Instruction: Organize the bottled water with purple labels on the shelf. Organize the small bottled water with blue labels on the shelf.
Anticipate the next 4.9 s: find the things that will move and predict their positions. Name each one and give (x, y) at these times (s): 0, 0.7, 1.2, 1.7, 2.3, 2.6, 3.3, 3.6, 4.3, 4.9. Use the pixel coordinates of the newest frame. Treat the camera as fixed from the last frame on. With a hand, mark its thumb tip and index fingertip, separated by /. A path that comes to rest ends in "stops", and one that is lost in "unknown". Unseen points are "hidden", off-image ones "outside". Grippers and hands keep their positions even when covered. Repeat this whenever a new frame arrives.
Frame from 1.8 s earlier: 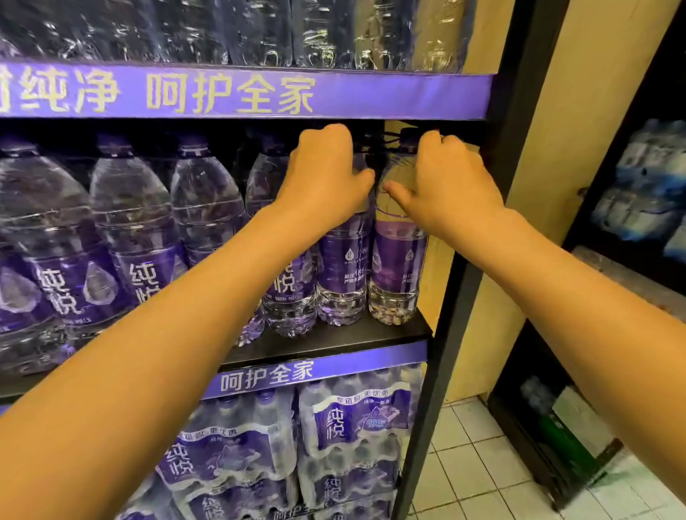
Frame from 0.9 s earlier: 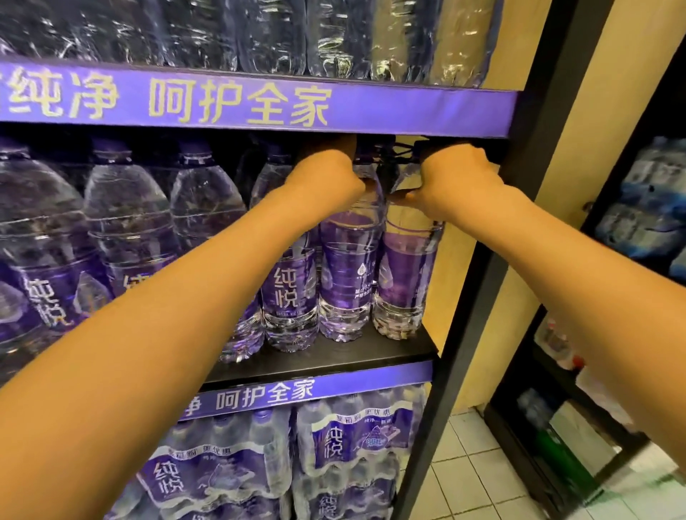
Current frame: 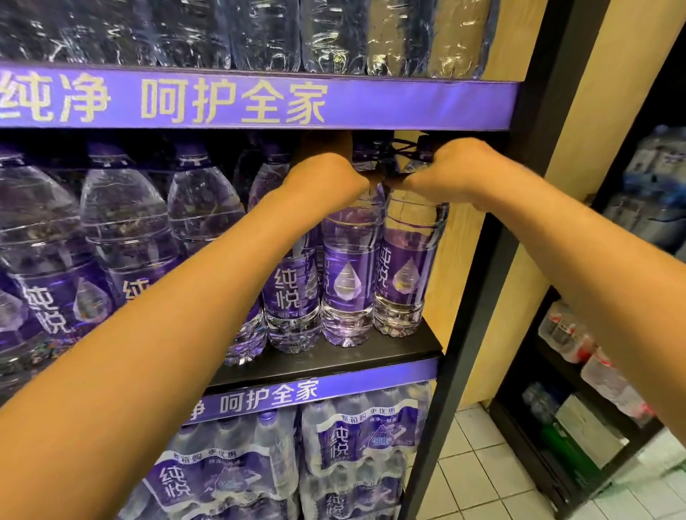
large purple-label water bottle: (350, 255) (350, 254) (354, 258) (350, 254) (351, 252) (349, 252) (352, 198) stops
large purple-label water bottle: (408, 249) (410, 252) (410, 249) (407, 249) (408, 249) (407, 249) (421, 198) stops
small blue-label water bottle: (462, 39) (462, 39) (462, 39) (462, 39) (462, 39) (462, 39) (462, 39) (462, 39) (462, 39) outside
small blue-label water bottle: (399, 38) (399, 38) (399, 38) (399, 38) (399, 38) (399, 38) (399, 38) (399, 38) (399, 38) outside
left hand: (382, 173)/(349, 174) (375, 175)/(336, 192) (390, 202)/(341, 184) (379, 203)/(339, 201) (384, 202)/(341, 185) (380, 200)/(348, 175) (359, 196)/(345, 159) (307, 145)/(303, 118) outside outside
right hand: (390, 179)/(428, 193) (391, 184)/(423, 189) (394, 187)/(417, 193) (387, 198)/(420, 193) (385, 199)/(418, 195) (387, 200)/(420, 201) (372, 194)/(411, 141) (417, 133)/(437, 80) outside outside

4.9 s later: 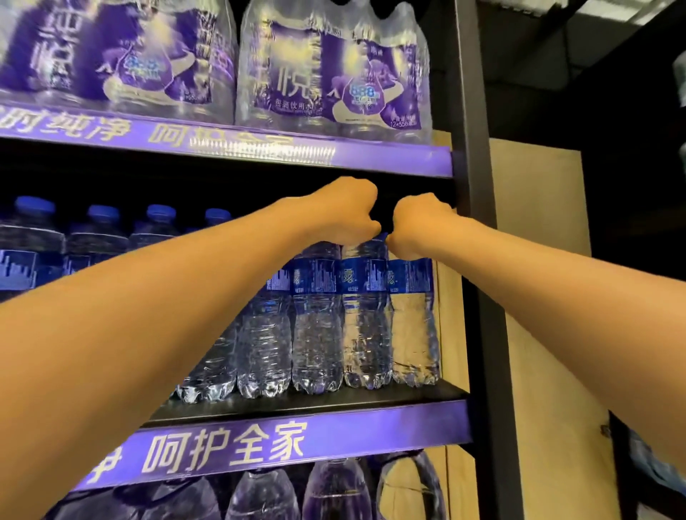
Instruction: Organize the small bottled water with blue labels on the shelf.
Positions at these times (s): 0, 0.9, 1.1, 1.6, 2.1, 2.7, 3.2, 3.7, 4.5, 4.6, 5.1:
left hand: (369, 225)/(356, 217) (385, 238)/(366, 228) (393, 239)/(368, 231) (381, 239)/(359, 227) (378, 240)/(355, 229) (340, 213)/(315, 214) (273, 225)/(267, 227) (284, 231)/(276, 224) (276, 231)/(274, 222) stops
right hand: (400, 241)/(408, 242) (397, 239)/(404, 237) (392, 233)/(401, 234) (400, 233)/(403, 232) (389, 238)/(402, 235) (373, 239)/(389, 231) (282, 233)/(315, 230) (292, 238)/(314, 219) (296, 235)/(306, 217) (298, 237)/(307, 217) (294, 231)/(311, 214)

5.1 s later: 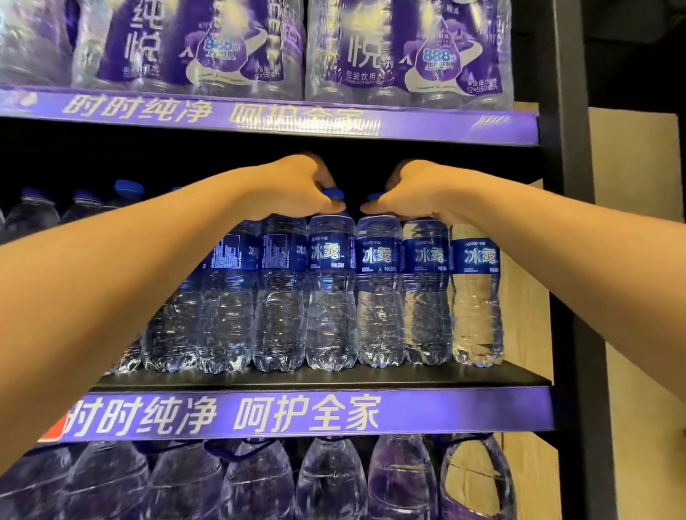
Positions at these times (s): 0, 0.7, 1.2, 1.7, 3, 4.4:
small blue-label water bottle: (229, 284) (229, 284) (229, 284) (229, 284) (229, 284) (205, 282)
left hand: (342, 207)/(342, 202) (386, 204)/(373, 202) (385, 200)/(371, 200) (399, 199)/(391, 196) (392, 195)/(368, 203) (240, 207)/(233, 191)
right hand: (360, 208)/(375, 192) (404, 208)/(415, 187) (410, 199)/(424, 190) (408, 203)/(420, 192) (398, 210)/(418, 192) (253, 211)/(269, 192)

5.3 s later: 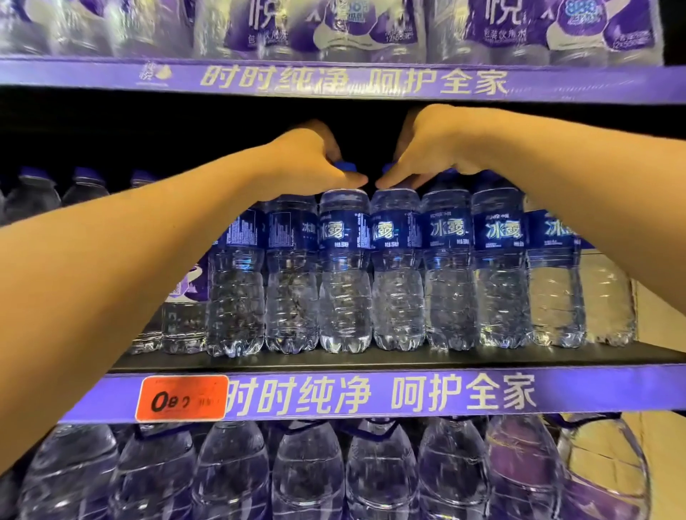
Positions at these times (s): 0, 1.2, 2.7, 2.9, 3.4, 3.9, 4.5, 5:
small blue-label water bottle: (502, 259) (502, 259) (502, 259) (502, 259) (502, 259) (505, 258) (514, 258) (452, 279)
left hand: (368, 182)/(342, 177) (372, 198)/(328, 189) (359, 180)/(334, 193) (361, 179)/(330, 192) (359, 174)/(349, 175) (318, 175)/(315, 174) (318, 180)/(312, 164) (240, 154)/(229, 141)
right hand: (376, 185)/(390, 158) (382, 193)/(390, 184) (423, 183)/(450, 173) (426, 185)/(445, 175) (424, 167)/(445, 170) (473, 186)/(495, 180) (475, 180)/(488, 173) (336, 152)/(368, 129)

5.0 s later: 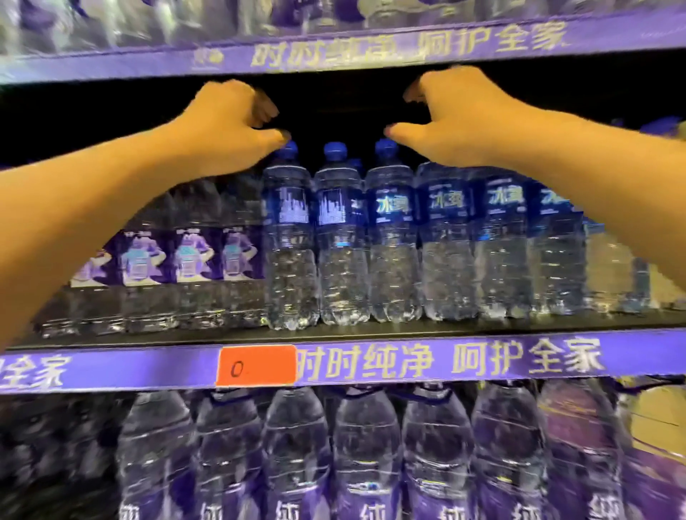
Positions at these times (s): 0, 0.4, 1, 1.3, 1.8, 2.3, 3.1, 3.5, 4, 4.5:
left hand: (290, 133)/(276, 121) (300, 161)/(294, 155) (320, 156)/(295, 145) (294, 169)/(294, 151) (315, 169)/(279, 158) (303, 176)/(292, 157) (355, 156)/(343, 162) (352, 152)/(337, 160) (354, 153)/(341, 159) (344, 145)/(335, 149)
right hand: (386, 124)/(414, 99) (304, 164)/(336, 152) (316, 162)/(323, 140) (312, 159)/(325, 145) (330, 157)/(321, 149) (327, 162)/(323, 149) (369, 160)/(395, 138) (379, 157)/(381, 158) (375, 157)/(374, 147) (366, 156)/(382, 144)

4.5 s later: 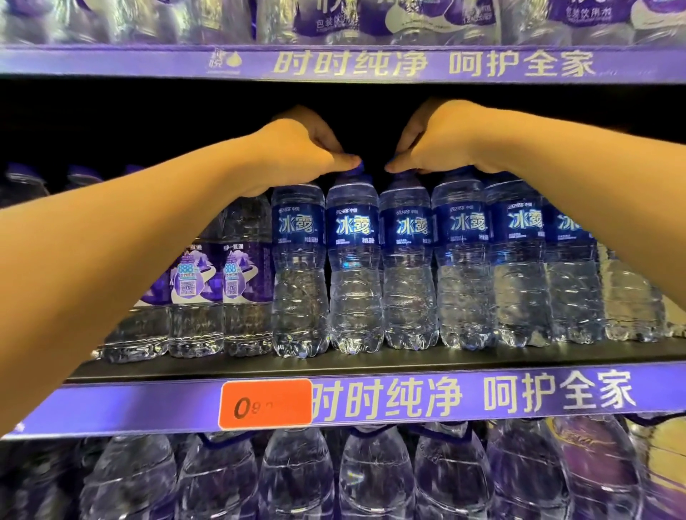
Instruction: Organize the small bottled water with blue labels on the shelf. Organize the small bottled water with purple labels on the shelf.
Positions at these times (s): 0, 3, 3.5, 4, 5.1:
small blue-label water bottle: (408, 257) (318, 274) stops
small blue-label water bottle: (355, 258) (193, 277) stops
right hand: (383, 174)/(397, 162) (212, 188)/(223, 174) (218, 192)/(225, 178) (193, 185)/(192, 170) (139, 142)/(170, 143)

